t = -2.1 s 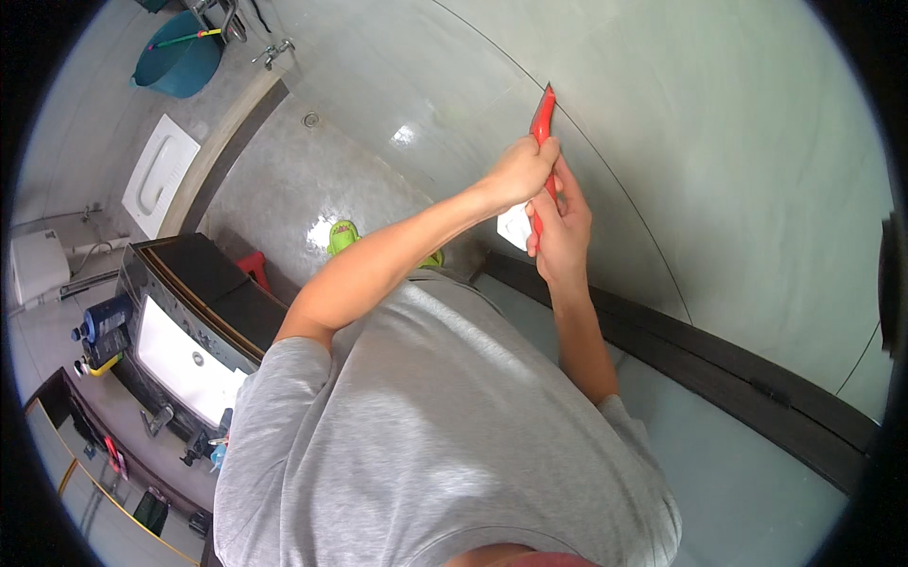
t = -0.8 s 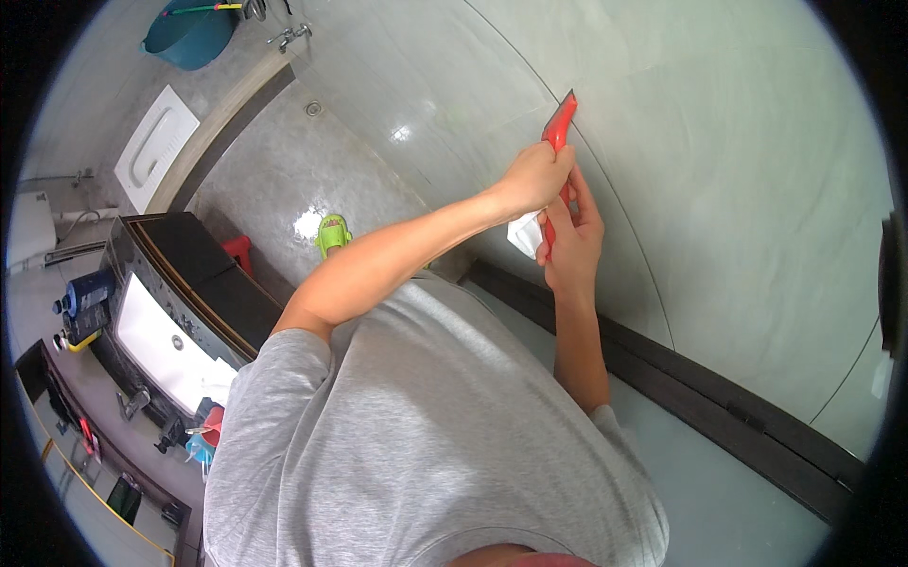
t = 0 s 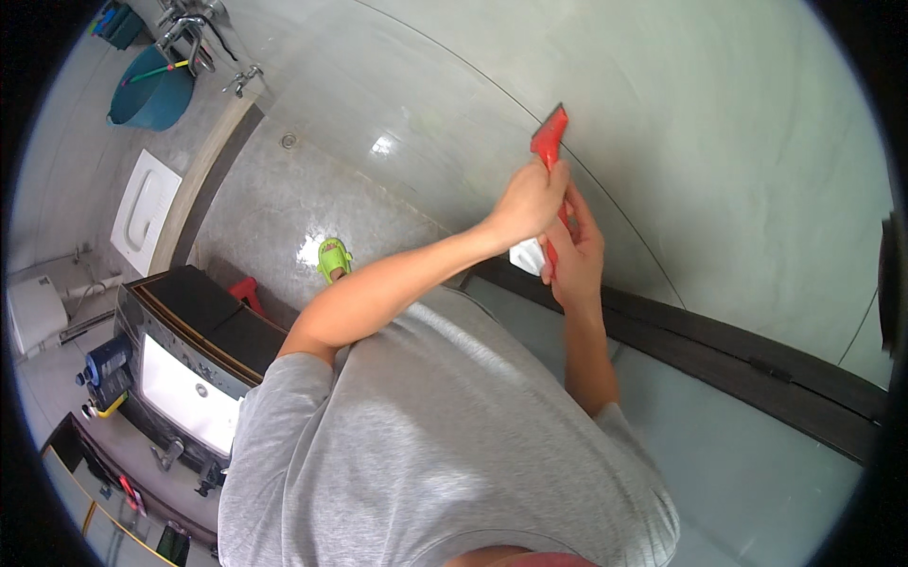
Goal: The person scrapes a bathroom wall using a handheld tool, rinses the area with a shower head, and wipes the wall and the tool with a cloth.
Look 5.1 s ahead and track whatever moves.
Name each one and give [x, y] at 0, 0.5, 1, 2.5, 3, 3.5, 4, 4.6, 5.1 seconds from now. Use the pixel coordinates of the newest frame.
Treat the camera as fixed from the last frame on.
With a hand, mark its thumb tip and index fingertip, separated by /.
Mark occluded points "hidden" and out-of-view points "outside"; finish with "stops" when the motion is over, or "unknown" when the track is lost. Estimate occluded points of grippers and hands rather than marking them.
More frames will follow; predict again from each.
red wall scraper: [550, 162] [528, 161] [533, 214] [504, 243] [603, 292] [604, 279] [581, 264] [559, 260] [540, 244]
small white cloth: [526, 255] [512, 249] [454, 280] [441, 159] [583, 169] [453, 68] [471, 73] outside [461, 98]
left hand: [567, 162]/[559, 194] [549, 160]/[543, 196] [498, 254]/[488, 243] [430, 164]/[436, 154] [584, 175]/[605, 175] [454, 73]/[451, 66] [476, 90]/[482, 80] [537, 10]/[562, 1] [450, 114]/[461, 104]
right hand: [548, 216]/[560, 181] [532, 216]/[540, 181] [543, 263]/[530, 222] [510, 279]/[524, 244] [579, 317]/[604, 288] [581, 306]/[606, 278] [557, 294]/[581, 261] [537, 293]/[564, 256] [525, 286]/[544, 244]

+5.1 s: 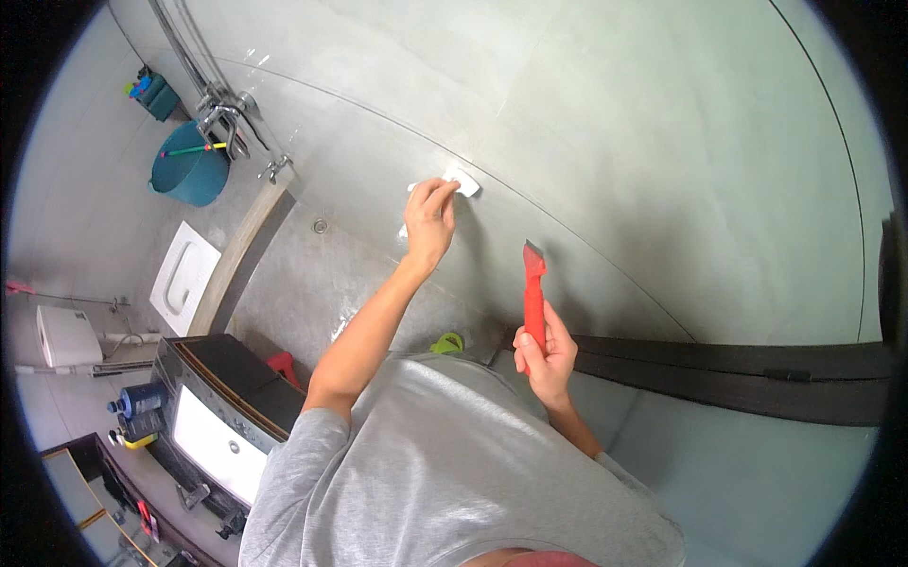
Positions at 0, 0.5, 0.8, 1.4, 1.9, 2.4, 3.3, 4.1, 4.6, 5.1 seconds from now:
red wall scraper: [533, 298] [560, 258] [533, 202] [458, 181] [451, 144] [441, 133] [417, 102] [653, 73] [646, 46] [636, 49]
small white cloth: [455, 180] [474, 245] [464, 288] [430, 294] [412, 282] [406, 281] [383, 253] [528, 186] [689, 128] [680, 125]
left hand: [448, 196]/[456, 186] [468, 245]/[473, 240] [454, 278]/[464, 272] [422, 269]/[435, 257] [419, 197]/[447, 191] [412, 186]/[439, 181] [385, 162]/[406, 176] [665, 84]/[643, 108] [683, 58]/[636, 104] [656, 57]/[636, 107]
right hand: [523, 336]/[538, 298] [564, 297]/[555, 266] [534, 243]/[531, 213] [458, 225]/[445, 202] [434, 176]/[430, 161] [423, 166]/[419, 152] [403, 142]/[389, 140] [636, 143]/[663, 93] [644, 137]/[661, 79] [651, 136]/[658, 82]

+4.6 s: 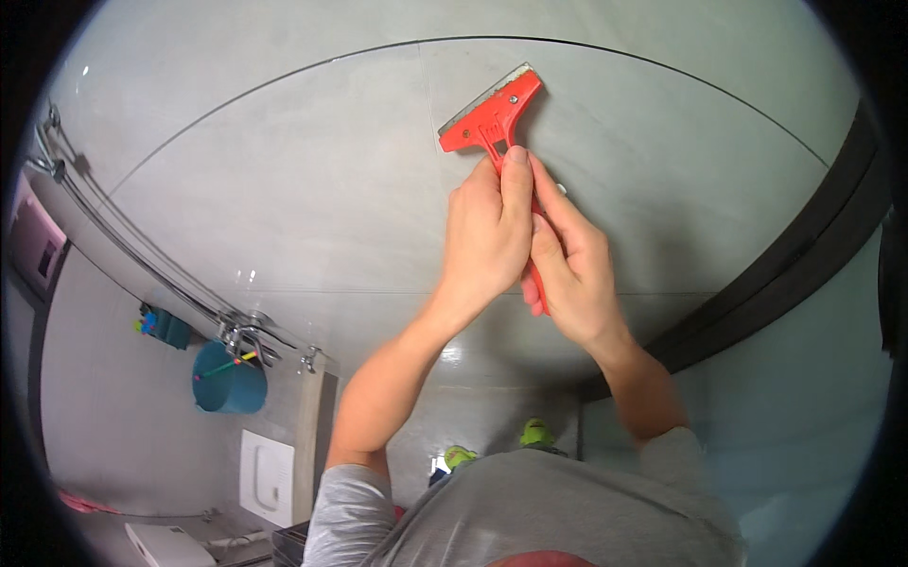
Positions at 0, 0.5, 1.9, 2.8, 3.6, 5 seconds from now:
red wall scraper: [498, 157] [495, 161] [489, 126] [499, 122] [467, 122] [477, 117]
small white cloth: [560, 189] [557, 187] [541, 216] [555, 208] [528, 206] [535, 206]
left hand: [522, 149]/[520, 198] [509, 157]/[524, 196] [497, 111]/[548, 172] [512, 113]/[558, 161] [480, 113]/[529, 153] [494, 104]/[539, 144]
right hand: [534, 225]/[523, 168] [537, 221]/[524, 170] [566, 170]/[538, 129] [574, 157]/[529, 115] [552, 154]/[510, 122] [560, 150]/[521, 126]

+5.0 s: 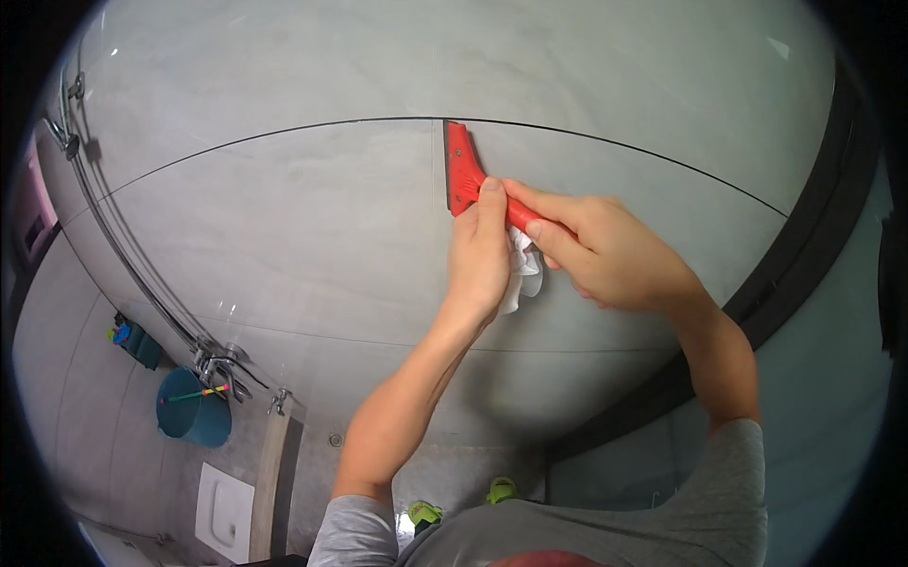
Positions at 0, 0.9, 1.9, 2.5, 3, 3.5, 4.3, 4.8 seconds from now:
red wall scraper: [481, 190] [623, 129] [640, 97] [600, 79] [534, 86] [552, 106] [470, 189] [471, 177]
small white cloth: [522, 269] [630, 191] [618, 218] [502, 354] [486, 395] [467, 400] [438, 326] [430, 306]
left hand: [496, 180]/[529, 216] [643, 121]/[637, 176] [636, 204]/[613, 126] [520, 336]/[522, 306] [505, 381]/[507, 360] [475, 389]/[479, 374] [459, 304]/[437, 260] [460, 269]/[454, 249]
right hand: [549, 224]/[517, 201] [667, 179]/[641, 139] [693, 155]/[674, 101] [655, 138]/[633, 84] [601, 143]/[572, 87] [600, 155]/[590, 115] [462, 264]/[447, 210] [463, 174]/[435, 171]

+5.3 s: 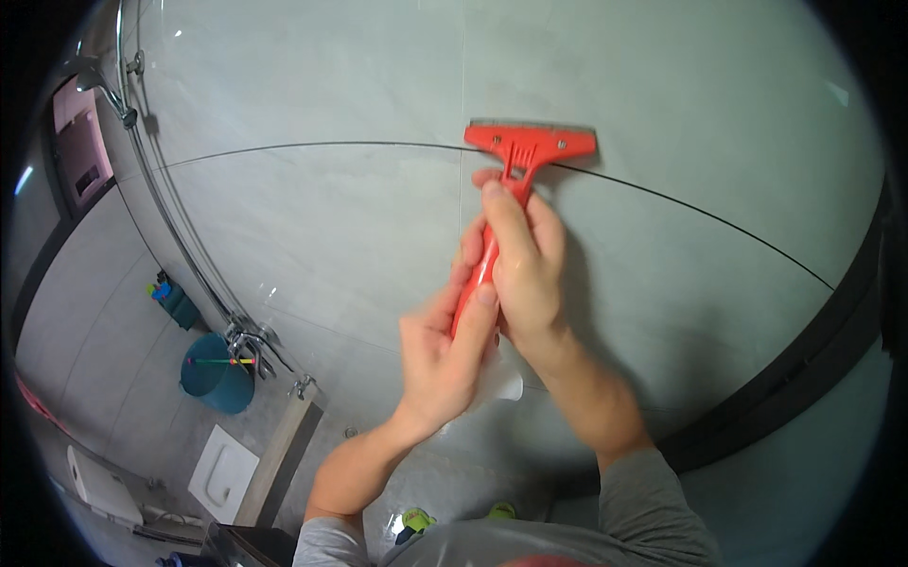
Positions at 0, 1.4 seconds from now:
left hand: [484, 288]/[505, 300] [490, 267]/[510, 284]
right hand: [496, 185]/[470, 182] [499, 162]/[473, 163]

